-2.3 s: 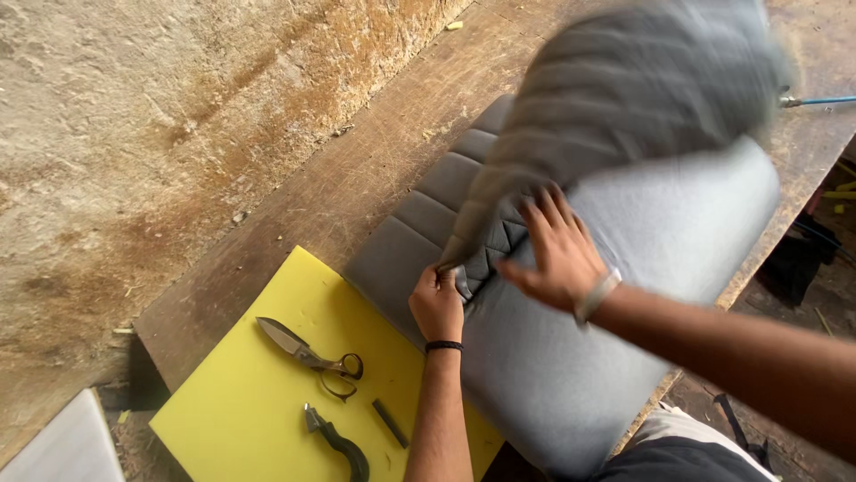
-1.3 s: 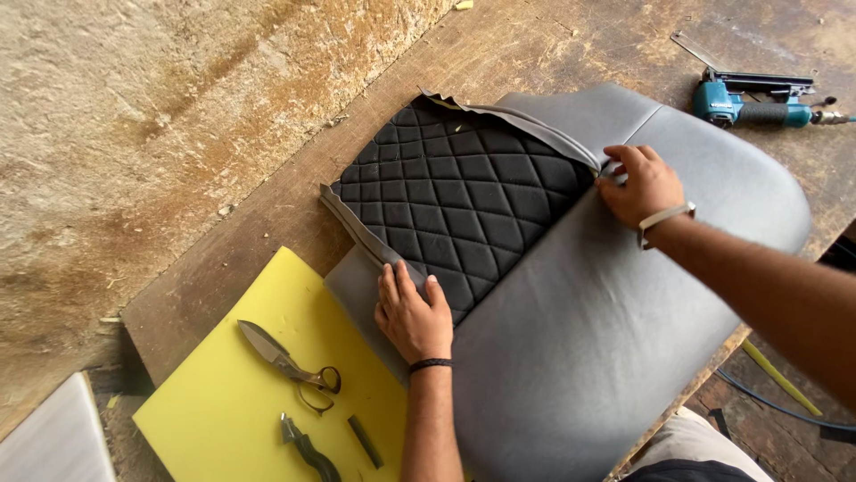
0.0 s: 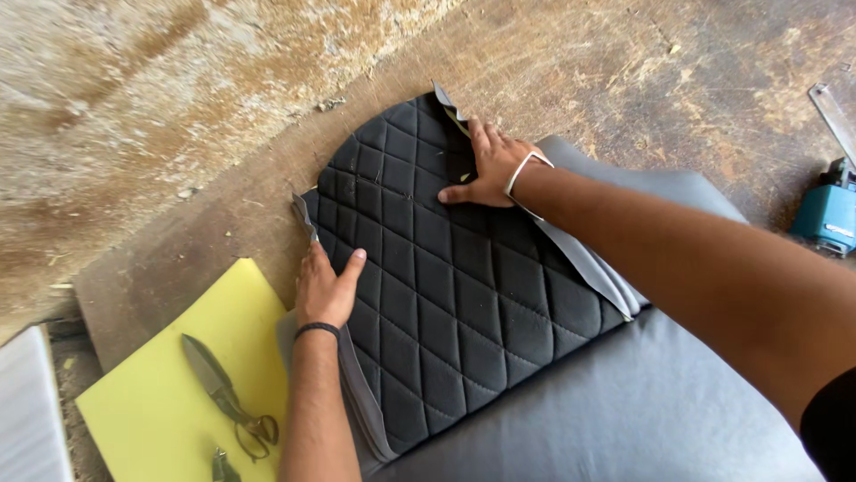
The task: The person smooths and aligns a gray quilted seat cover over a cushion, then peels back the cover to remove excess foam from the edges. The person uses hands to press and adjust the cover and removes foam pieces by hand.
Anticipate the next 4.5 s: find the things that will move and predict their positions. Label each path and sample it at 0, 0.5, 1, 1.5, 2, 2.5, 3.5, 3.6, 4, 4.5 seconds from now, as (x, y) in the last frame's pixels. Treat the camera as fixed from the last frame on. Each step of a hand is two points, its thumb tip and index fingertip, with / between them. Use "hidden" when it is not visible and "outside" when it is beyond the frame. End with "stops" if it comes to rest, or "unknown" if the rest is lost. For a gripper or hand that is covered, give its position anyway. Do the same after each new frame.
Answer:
gray seat cover with black quilted panel: (448, 281) (431, 270) (352, 291) (597, 404) outside outside (343, 333) (360, 322) (359, 268) (393, 323)
long yellow foam strip with dark backing: hidden (309, 275) (397, 335) (384, 409) (462, 455) (466, 456) (220, 238) (231, 243) (234, 222) (281, 221)
left hand: (361, 252)/(310, 239) (300, 253)/(283, 241) (170, 316)/(172, 287) outside outside/(415, 470) (354, 442)/(388, 412) (4, 281)/(87, 234) (4, 257)/(88, 216) (45, 223)/(127, 192) (171, 294)/(193, 269)
right hand: (439, 201)/(472, 119) (476, 145)/(486, 123) (473, 191)/(460, 158) outside outside outside (130, 396)/(116, 381) (132, 396)/(93, 377) (166, 342)/(161, 335) (182, 291)/(194, 284)

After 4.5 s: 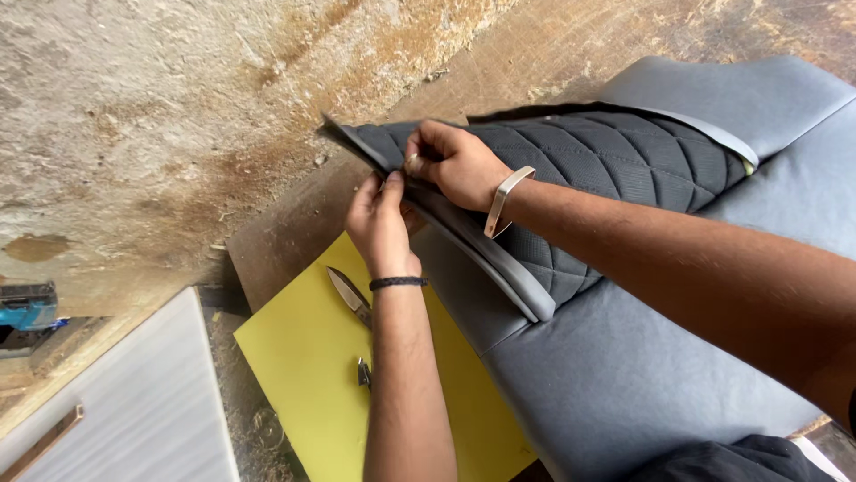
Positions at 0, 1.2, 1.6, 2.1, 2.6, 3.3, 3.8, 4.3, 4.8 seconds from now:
gray seat cover with black quilted panel: (568, 174) (561, 161) (572, 167) (573, 175) (587, 173) stops
long yellow foam strip with dark backing: (412, 171) (404, 149) (440, 184) (448, 200) (455, 188) (482, 230) (491, 252) (481, 228) (511, 244)
left hand: (396, 169)/(398, 162) (373, 124)/(384, 131) (411, 150)/(412, 158) (408, 155)/(417, 164) (436, 179)/(444, 201) (467, 220)/(471, 225) (458, 222)/(462, 224) (460, 222)/(466, 225) (487, 234)/(476, 248)
right hand: (405, 166)/(412, 161) (418, 167)/(422, 166) (451, 178)/(448, 171) (454, 208)/(456, 200) (452, 196)/(456, 176) (485, 237)/(480, 217) (500, 257)/(501, 255) (487, 246)/(490, 230) (511, 260)/(513, 243)

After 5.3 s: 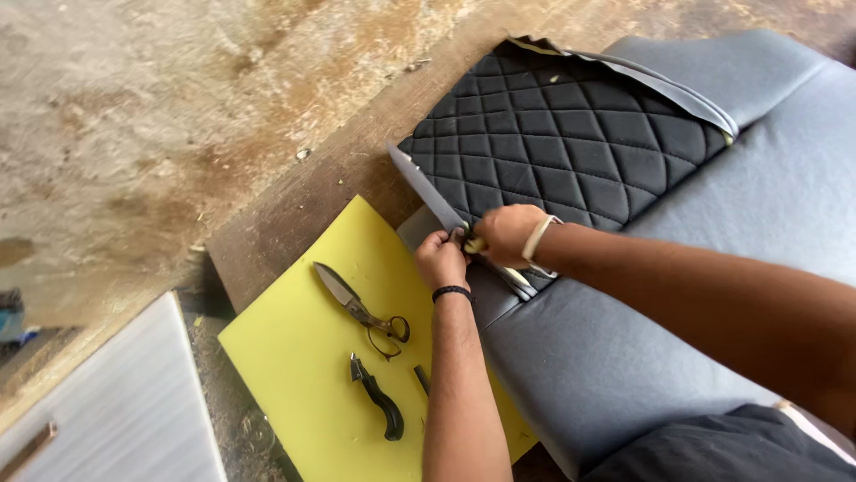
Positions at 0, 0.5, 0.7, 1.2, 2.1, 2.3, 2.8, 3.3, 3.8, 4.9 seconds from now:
gray seat cover with black quilted panel: (555, 150) (551, 149) (560, 152) (556, 157) (540, 160) (551, 154) (563, 133) (549, 143) stops
long yellow foam strip with dark backing: (473, 244) (487, 252) (491, 262) (506, 264) (734, 154) outside outside stops
left hand: (460, 227)/(460, 234) (460, 225)/(460, 230) (460, 226)/(458, 230) (457, 224)/(455, 228) (453, 215)/(443, 219) (490, 213)/(474, 206) (629, 170)/(588, 148) (658, 106)/(630, 103) (632, 96)/(621, 100) (636, 96)/(624, 111)
right hand: (486, 254)/(492, 245) (506, 256)/(498, 249) (507, 264)/(509, 258) (516, 280)/(513, 264) (773, 140)/(753, 153) outside (698, 108)/(691, 76) (652, 107)/(640, 108) (626, 95)/(628, 100) (624, 88)/(626, 99)

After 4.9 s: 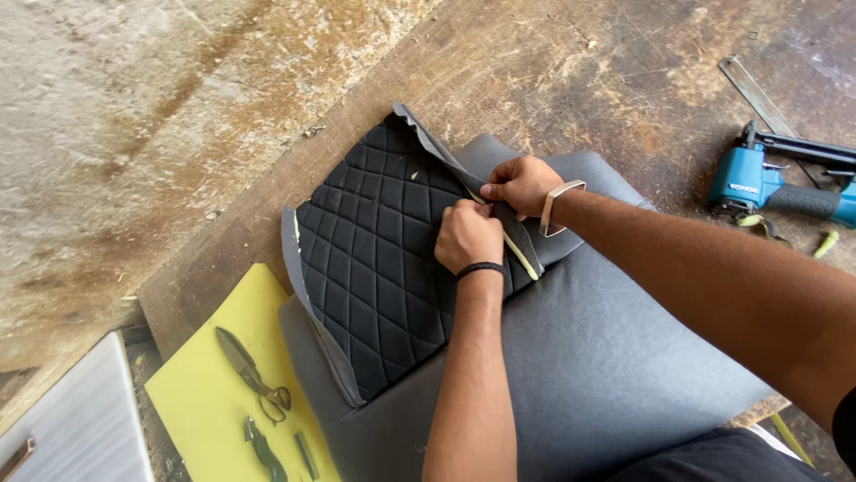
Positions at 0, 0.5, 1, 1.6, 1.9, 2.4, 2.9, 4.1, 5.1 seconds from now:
gray seat cover with black quilted panel: (395, 254) (397, 255) (398, 252) (395, 256) (394, 256) (391, 261) (390, 258) (404, 258) (414, 255)
left hand: (488, 205)/(480, 215) (501, 224)/(492, 231) (498, 221)/(486, 230) (500, 223)/(488, 236) (511, 254)/(499, 255) (499, 237)/(494, 246) (514, 241)/(503, 250) (477, 189)/(452, 163) (410, 137)/(408, 120)
right hand: (481, 191)/(489, 197) (478, 188)/(486, 192) (480, 190)/(488, 193) (478, 191)/(486, 192) (478, 189)/(486, 190) (479, 193)/(487, 191) (479, 190)/(488, 190) (454, 152)/(461, 147) (424, 138)/(430, 140)

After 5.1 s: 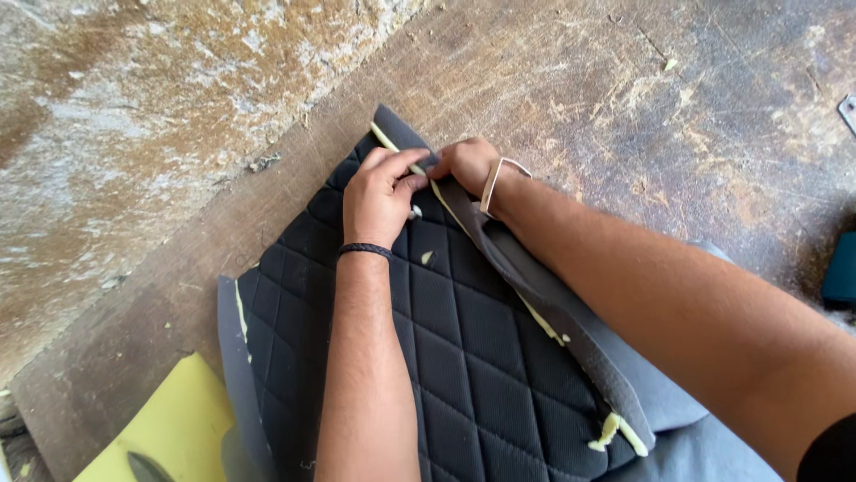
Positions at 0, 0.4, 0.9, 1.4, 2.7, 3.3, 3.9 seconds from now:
gray seat cover with black quilted panel: (421, 335) (424, 331) (424, 338) (420, 332) (419, 328) (420, 327) (400, 318)
bunch of small yellow foam scraps: (401, 154) (403, 157) (411, 165) (385, 139) (370, 163) (446, 204) (468, 339)
left hand: (421, 180)/(421, 156) (415, 162)/(413, 163) (413, 177)/(406, 152) (379, 142)/(372, 141) (393, 157)/(386, 155) (431, 195)/(431, 198) (463, 308)/(456, 312)
right hand: (431, 170)/(438, 172) (429, 170)/(434, 165) (438, 172)/(434, 166) (414, 169)/(422, 161) (412, 159)/(415, 152) (414, 156)/(422, 152) (424, 228)/(433, 176)

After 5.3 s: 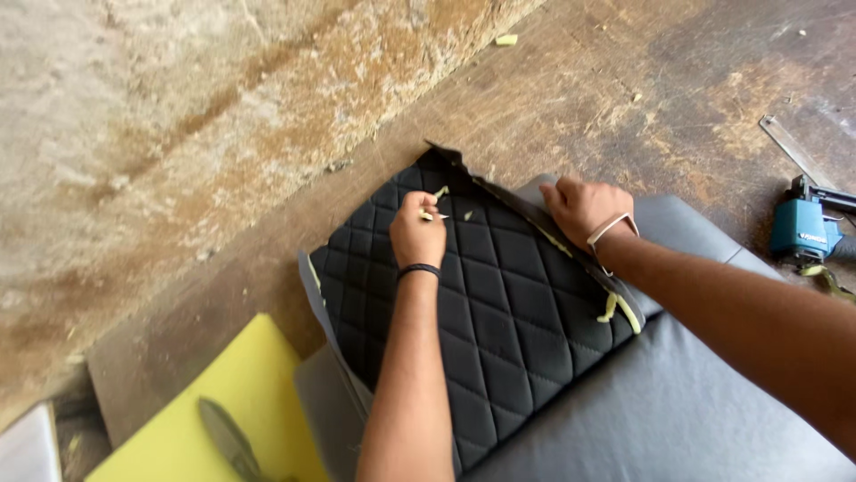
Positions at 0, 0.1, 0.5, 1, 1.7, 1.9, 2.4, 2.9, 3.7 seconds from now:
gray seat cover with black quilted panel: (461, 301) (461, 292) (456, 291) (453, 302) (433, 324) stops
bunch of small yellow foam scraps: (429, 214) (430, 194) (433, 223) outside outside outside outside outside outside
left hand: (428, 208)/(425, 197) (432, 186)/(426, 176) (442, 212)/(443, 213) outside outside outside outside outside outside
right hand: (542, 189)/(559, 201) (541, 187)/(560, 200) (529, 186)/(550, 196) (547, 203)/(546, 205) (596, 333)/(602, 324) (634, 396)/(635, 392) outside outside outside

